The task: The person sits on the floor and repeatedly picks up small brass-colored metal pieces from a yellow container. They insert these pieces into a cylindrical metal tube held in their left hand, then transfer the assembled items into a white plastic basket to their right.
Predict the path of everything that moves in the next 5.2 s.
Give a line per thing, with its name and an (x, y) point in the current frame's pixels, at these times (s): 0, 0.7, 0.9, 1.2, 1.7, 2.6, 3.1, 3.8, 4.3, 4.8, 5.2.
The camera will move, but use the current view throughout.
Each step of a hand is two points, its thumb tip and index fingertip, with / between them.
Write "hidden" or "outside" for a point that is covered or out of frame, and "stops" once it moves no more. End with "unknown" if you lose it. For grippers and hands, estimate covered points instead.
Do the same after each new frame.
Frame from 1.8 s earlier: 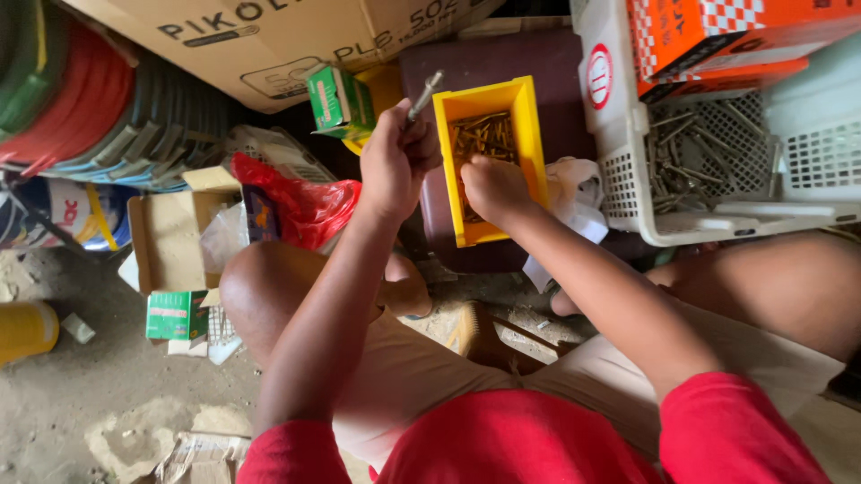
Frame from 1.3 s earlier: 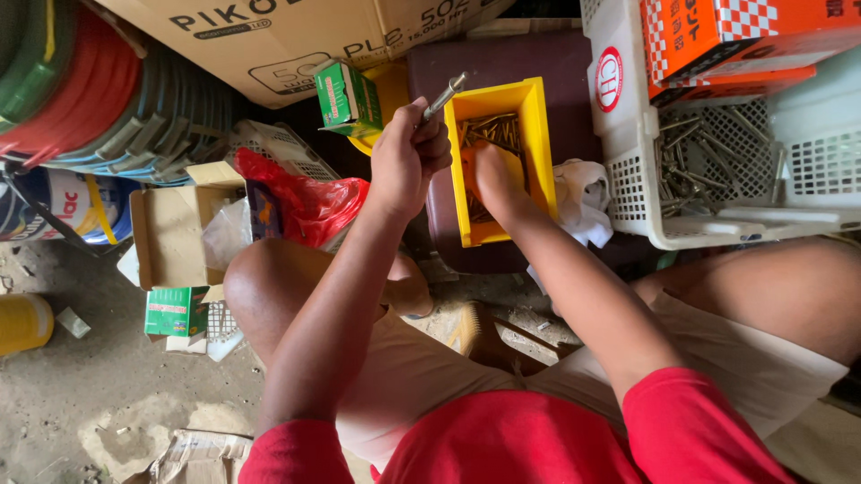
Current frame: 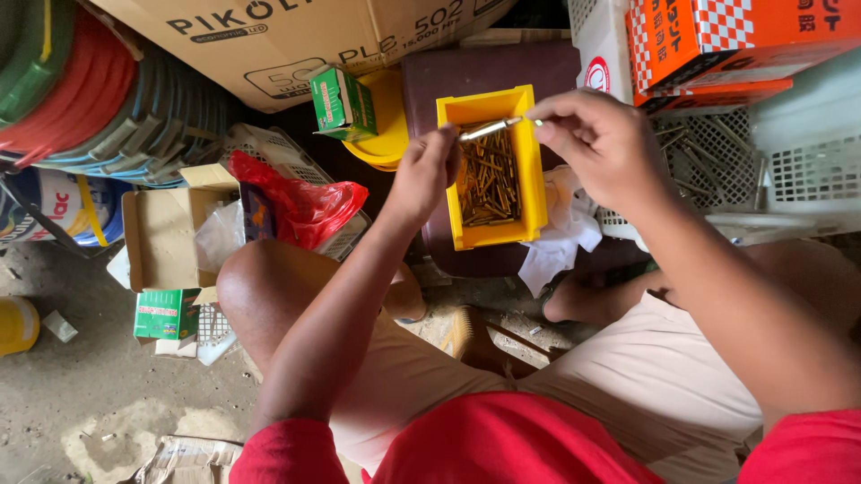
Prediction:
long metal sleeve anchor bolt: (484, 130) (508, 153) (517, 159) (521, 161) (524, 162) (522, 159) (520, 158) (521, 160) (524, 160) (524, 162) (526, 171)
small metal hex nut: (540, 122) (557, 152) (558, 158) (560, 164) (562, 162) (560, 159) (559, 158) (554, 160) (561, 160) (557, 161) (562, 173)
left hand: (450, 125)/(449, 171) (472, 137)/(465, 182) (486, 147)/(481, 180) (495, 159)/(483, 169) (496, 158)/(487, 173) (492, 154)/(486, 171) (490, 153)/(485, 170) (493, 152)/(493, 172) (495, 156)/(489, 173) (493, 156)/(492, 178) (498, 160)/(493, 181)
right hand: (538, 128)/(532, 118) (553, 151)/(549, 142) (561, 146)/(561, 161) (568, 135)/(558, 171) (567, 142)/(563, 176) (566, 145)/(560, 166) (548, 175)/(559, 138) (567, 147)/(551, 152) (553, 172)/(557, 148) (553, 159)/(559, 158) (563, 149)/(566, 168)

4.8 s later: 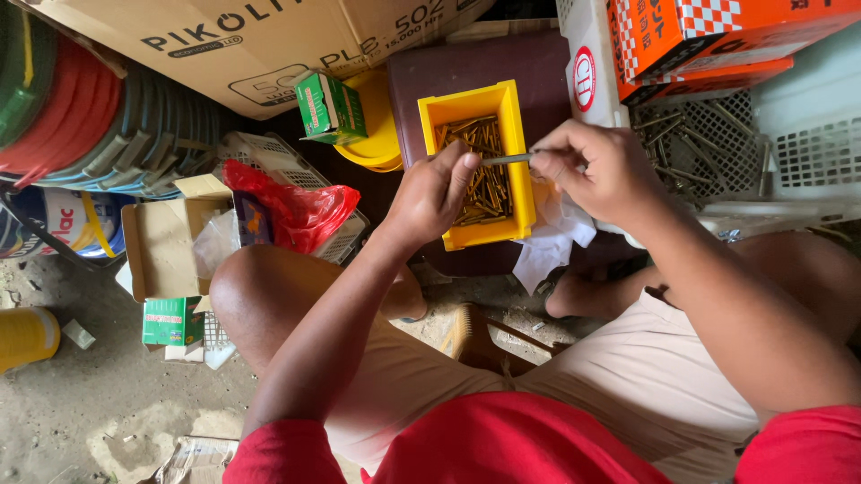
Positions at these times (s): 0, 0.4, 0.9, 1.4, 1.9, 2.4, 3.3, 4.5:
long metal sleeve anchor bolt: (503, 160) (505, 169) (504, 162) (615, 130) hidden hidden hidden hidden
left hand: (470, 155)/(473, 177) (475, 159)/(474, 180) (471, 158)/(471, 177) (478, 146)/(469, 142) (450, 132)/(438, 137) (430, 127)/(417, 136) (420, 122)/(414, 136) (417, 133)/(426, 122)
right hand: (532, 156)/(539, 154) (542, 145)/(547, 164) (535, 151)/(535, 159) (623, 131)/(625, 120) (640, 126)/(656, 101) (482, 194)/(477, 196) (469, 168)/(472, 153) (469, 147)/(463, 161)

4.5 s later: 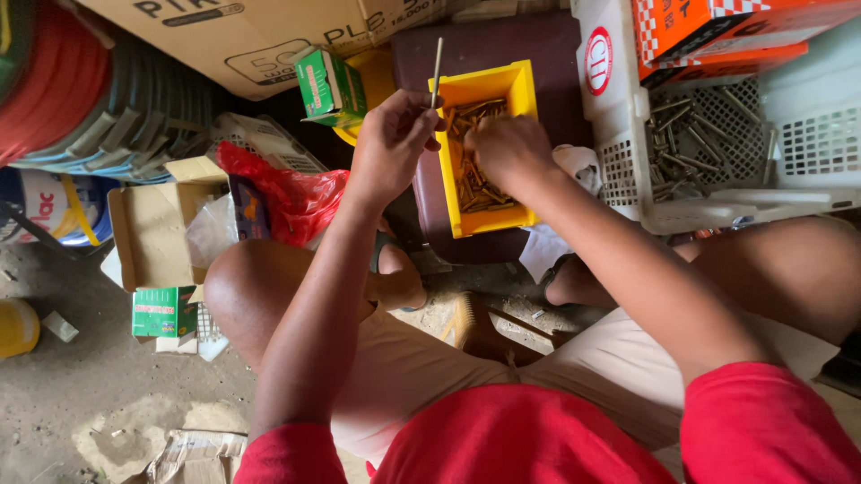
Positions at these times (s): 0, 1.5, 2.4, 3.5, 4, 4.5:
thin brass-colored threaded bolt: (437, 75) (457, 86) (509, 134) (502, 147) (499, 144) (424, 87)
brass-colored bolt with flared end: hidden (517, 149) (582, 107) (532, 128) (522, 130) hidden
left hand: (433, 115)/(442, 103) (448, 120)/(458, 109) (490, 157)/(496, 150) (492, 160)/(500, 153) (503, 150)/(505, 162) (427, 93)/(435, 104)
right hand: (482, 131)/(474, 146) (530, 155)/(526, 140) (590, 105)/(593, 88) (542, 121)/(542, 119) (516, 127)/(516, 125) (512, 134)/(512, 126)

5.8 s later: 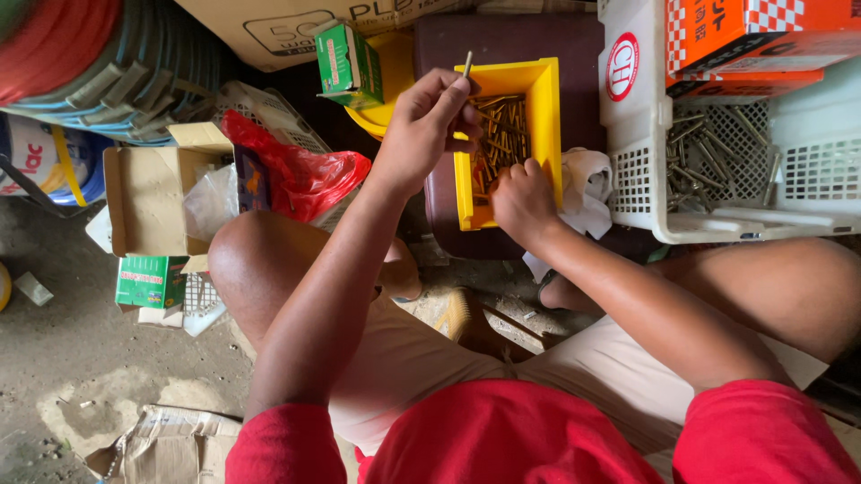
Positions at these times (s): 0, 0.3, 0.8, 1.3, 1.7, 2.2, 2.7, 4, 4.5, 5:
thin brass-colored threaded bolt: (464, 78) (478, 90) (518, 114) (498, 130) (491, 105) (452, 73) (449, 64) (447, 66) (448, 68) (453, 71)
short shiny metal sleeve tube: hidden hidden (546, 81) (514, 106) (498, 92) (454, 62) (450, 56) (449, 58) (451, 61) (457, 62)
left hand: (465, 83)/(473, 96) (472, 93)/(487, 107) (506, 125)/(516, 141) (498, 116)/(515, 119) (489, 107)/(507, 106) (450, 78)/(461, 88) (450, 74)/(457, 82) (449, 75)/(453, 86) (451, 78)/(457, 85) (456, 79)/(459, 88)
right hand: (502, 189)/(510, 200) (503, 152)/(505, 139) (546, 88)/(544, 91) (506, 124)/(508, 123) (507, 124)/(503, 127) (518, 132)/(515, 127) (513, 138)/(502, 145) (492, 132)/(494, 129) (492, 147)/(493, 154) (496, 172)/(492, 153)

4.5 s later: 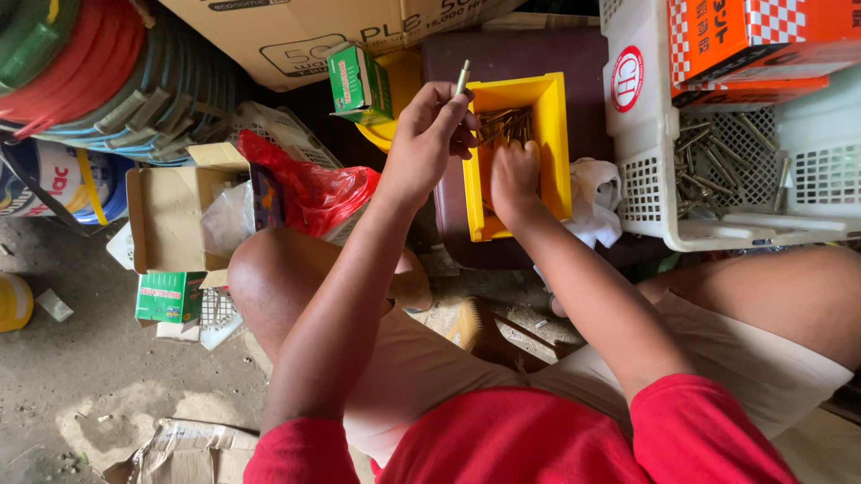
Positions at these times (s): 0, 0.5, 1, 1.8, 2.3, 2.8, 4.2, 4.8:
thin brass-colored threaded bolt: (459, 89) (464, 91) (467, 92) (488, 117) (502, 128) (498, 128) (485, 117) (532, 154)
short shiny metal sleeve tube: (461, 82) (467, 83) (468, 85) (496, 108) (508, 126) (506, 124) (492, 110) (540, 154)
left hand: (462, 98)/(467, 104) (467, 99)/(469, 107) (469, 100)/(471, 109) (486, 108)/(498, 129) (503, 128)/(510, 150) (499, 123)/(509, 142) (477, 115)/(491, 126) (518, 154)/(521, 162)
right hand: (500, 159)/(501, 165) (505, 184)/(500, 165) (501, 154)/(502, 148) (516, 136)/(513, 117) (531, 124)/(528, 112) (535, 117)/(529, 101) (515, 145)/(514, 115) (560, 159)/(562, 145)

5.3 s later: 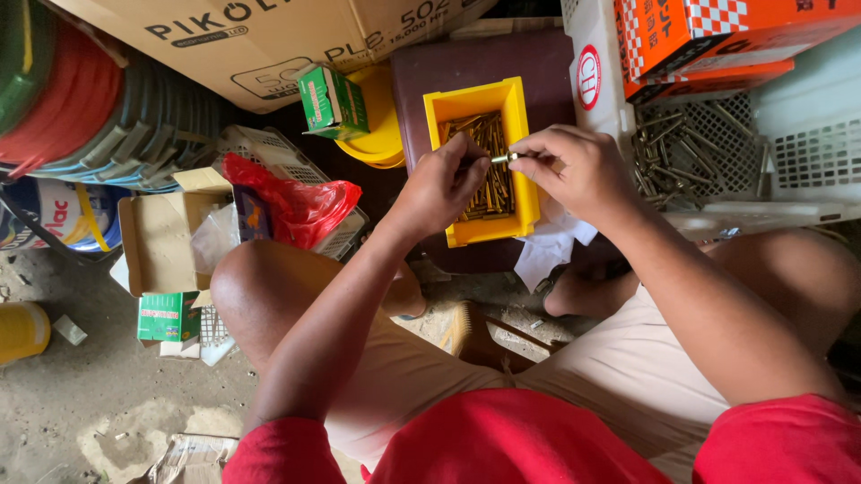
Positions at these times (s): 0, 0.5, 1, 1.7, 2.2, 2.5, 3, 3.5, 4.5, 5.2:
thin brass-colored threaded bolt: (491, 160) (498, 167) (497, 163) (498, 166) (499, 168) (496, 163) (496, 163) (498, 164) (524, 152) hidden
short shiny metal sleeve tube: (499, 159) (508, 165) (505, 161) (506, 166) (504, 168) (503, 162) (504, 163) (505, 164) (531, 151) hidden
small metal hex nut: (514, 156) (524, 164) (523, 159) (521, 165) (519, 162) (518, 161) (519, 162) (521, 163) (547, 147) hidden
left hand: (481, 163)/(483, 162) (494, 166)/(492, 160) (491, 165)/(487, 159) (499, 170)/(491, 161) (494, 170)/(491, 165) (488, 167)/(488, 162) (487, 167)/(489, 160) (491, 168)/(493, 161) (518, 155)/(520, 144) (479, 124)/(474, 134)
right hand: (513, 158)/(518, 148) (525, 140)/(534, 185) (525, 165)/(530, 150) (522, 154)/(532, 168) (516, 161)/(531, 165) (514, 176)/(519, 145) (511, 172)/(516, 150) (507, 171)/(513, 152) (527, 163)/(534, 136) (688, 116)/(700, 89)

